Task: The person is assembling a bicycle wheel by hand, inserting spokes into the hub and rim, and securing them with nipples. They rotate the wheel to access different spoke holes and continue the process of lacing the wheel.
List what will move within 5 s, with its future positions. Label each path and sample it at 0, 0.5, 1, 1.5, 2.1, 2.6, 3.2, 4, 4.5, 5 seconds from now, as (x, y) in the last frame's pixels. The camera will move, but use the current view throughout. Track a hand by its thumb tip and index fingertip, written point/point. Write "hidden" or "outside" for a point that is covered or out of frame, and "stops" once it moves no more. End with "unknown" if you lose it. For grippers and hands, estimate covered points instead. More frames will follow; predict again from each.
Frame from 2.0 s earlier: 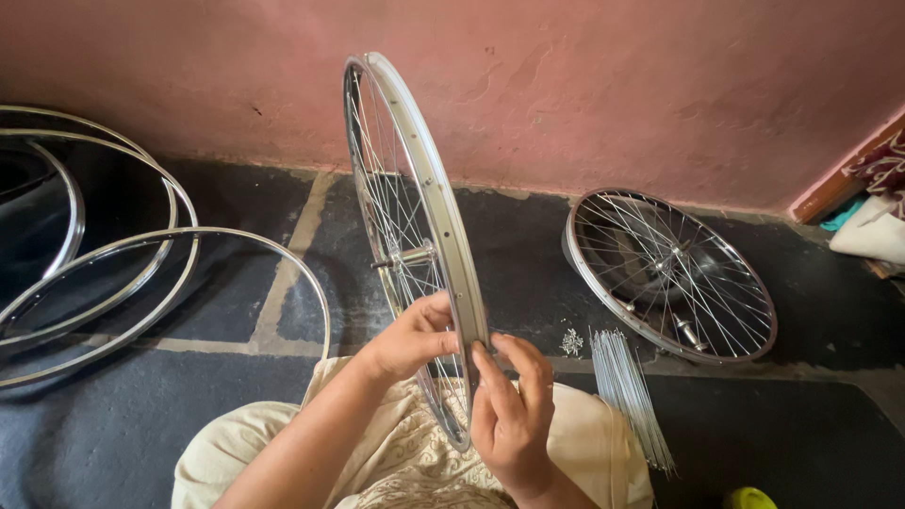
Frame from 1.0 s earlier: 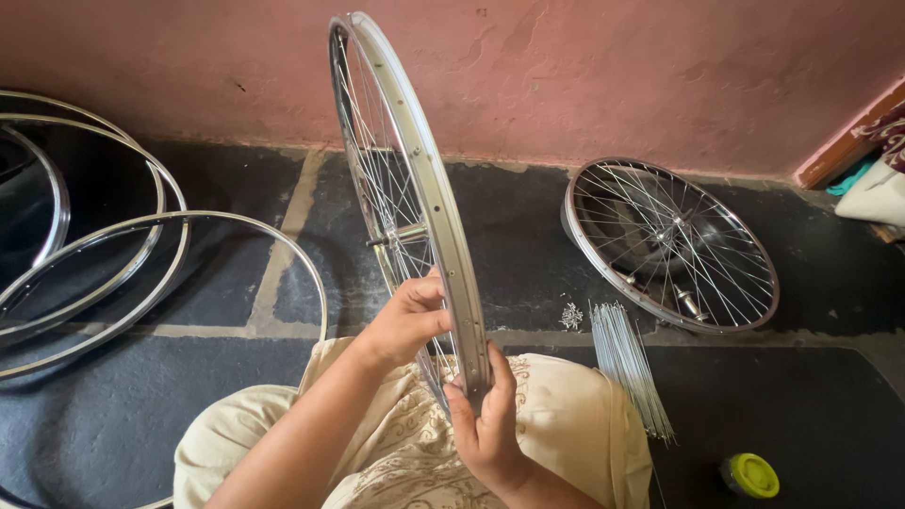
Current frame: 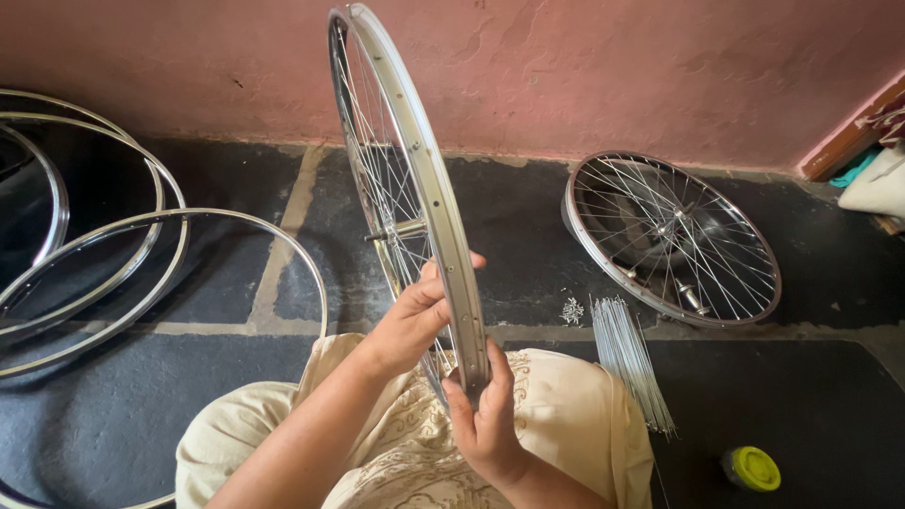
partly laced silver bicycle wheel: (409, 226) (405, 216) (386, 233) (350, 230) (382, 235) (377, 232) (367, 231) (331, 226) (335, 224) (348, 225)
thin metal spoke: hidden hidden hidden hidden hidden hidden (628, 306) (552, 234) (503, 254) (481, 255)
left hand: (462, 306)/(478, 313) (389, 293)/(387, 250) (361, 290)/(306, 210) (279, 409)/(253, 341) (290, 397)/(273, 334) (280, 397)/(259, 330) (277, 385)/(255, 312) (198, 365)/(171, 279) (202, 359)/(176, 277) (220, 363)/(199, 274)
right hand: (452, 388)/(487, 341) (396, 379)/(416, 307) (304, 452)/(300, 384) (478, 357)/(469, 354) (543, 435)/(543, 440) (550, 437)/(553, 442) (630, 342)/(633, 325) (525, 244)/(523, 237) (488, 250)/(493, 249) (476, 253)/(470, 249)

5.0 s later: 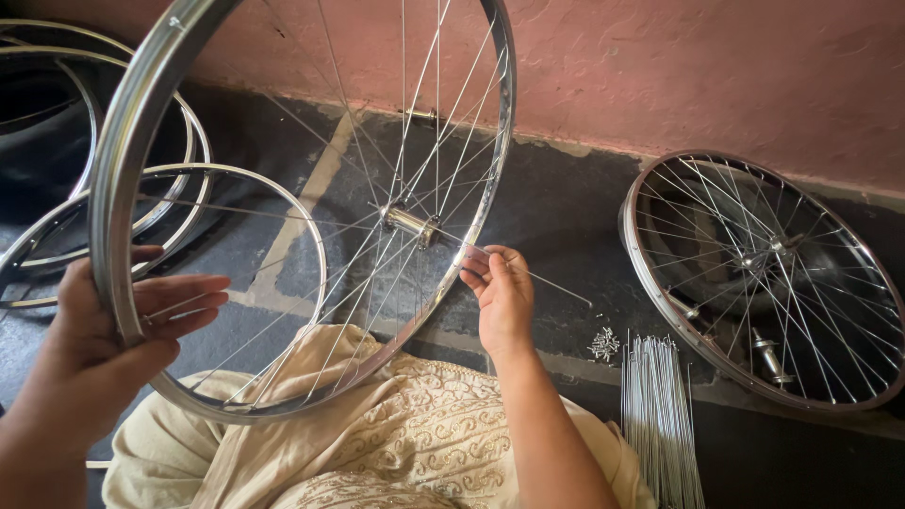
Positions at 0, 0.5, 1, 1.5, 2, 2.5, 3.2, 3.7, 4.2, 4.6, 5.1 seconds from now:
partly laced silver bicycle wheel: (339, 209) (341, 207) (346, 207) (373, 214) (371, 230) (351, 235) stops
thin metal spoke: (502, 260) (494, 270) (496, 264) (457, 239) (453, 244) (319, 213) (333, 153) (336, 150) hidden hidden hidden
left hand: (167, 346)/(151, 248) (160, 347)/(149, 248) (172, 353)/(159, 255) (116, 332)/(185, 245) (364, 214)/(371, 211) (228, 182)/(232, 186) (346, 61)/(268, 61) (277, 58)/(297, 61) (73, 278)/(200, 265) (198, 361)/(215, 262) (218, 422)/(267, 335)
right hand: (496, 258)/(490, 251) (494, 267)/(505, 264) (503, 264)/(502, 262) (460, 246)/(461, 232) (461, 253)/(460, 239) (456, 257)/(465, 255) (451, 261)/(456, 258) (450, 263)/(456, 260) (437, 272)/(434, 263) (420, 282)/(410, 252) (399, 296)/(404, 249)

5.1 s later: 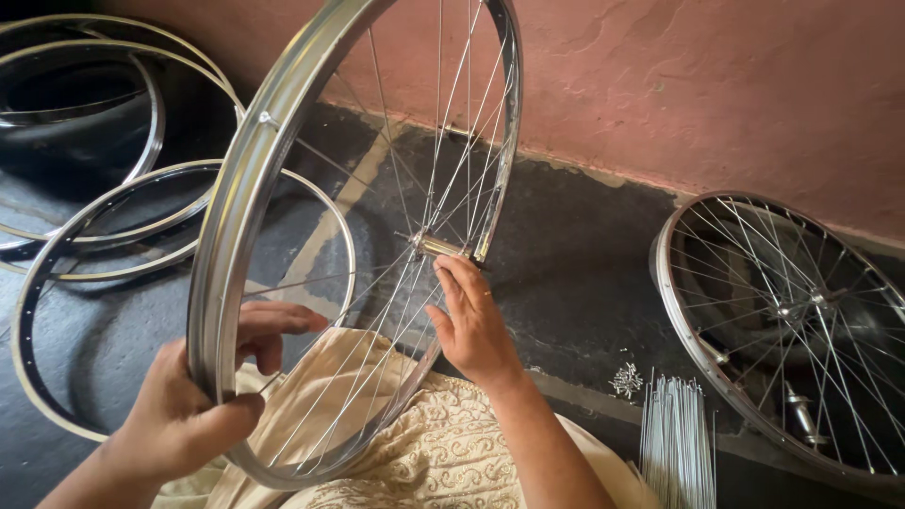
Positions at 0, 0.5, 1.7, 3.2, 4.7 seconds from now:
partly laced silver bicycle wheel: (382, 240) (355, 231) (342, 199) (434, 241) (431, 242)
left hand: (244, 413)/(300, 333) (213, 413)/(226, 391) (141, 250)/(155, 208) (441, 345)/(483, 330) (480, 334)/(494, 329)
right hand: (425, 307)/(435, 262) (544, 277)/(548, 253) (631, 348)/(630, 349) (426, 459)/(425, 442) (479, 378)/(475, 363)

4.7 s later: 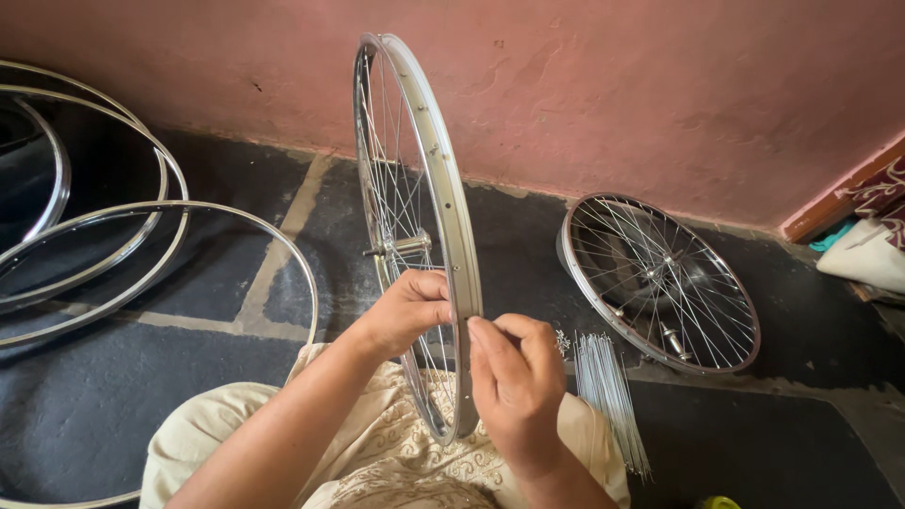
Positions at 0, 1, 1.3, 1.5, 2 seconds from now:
right hand: (475, 333)/(476, 318) (466, 332)/(467, 314) (467, 352)/(460, 320) (475, 349)/(470, 316) (467, 356)/(463, 323)

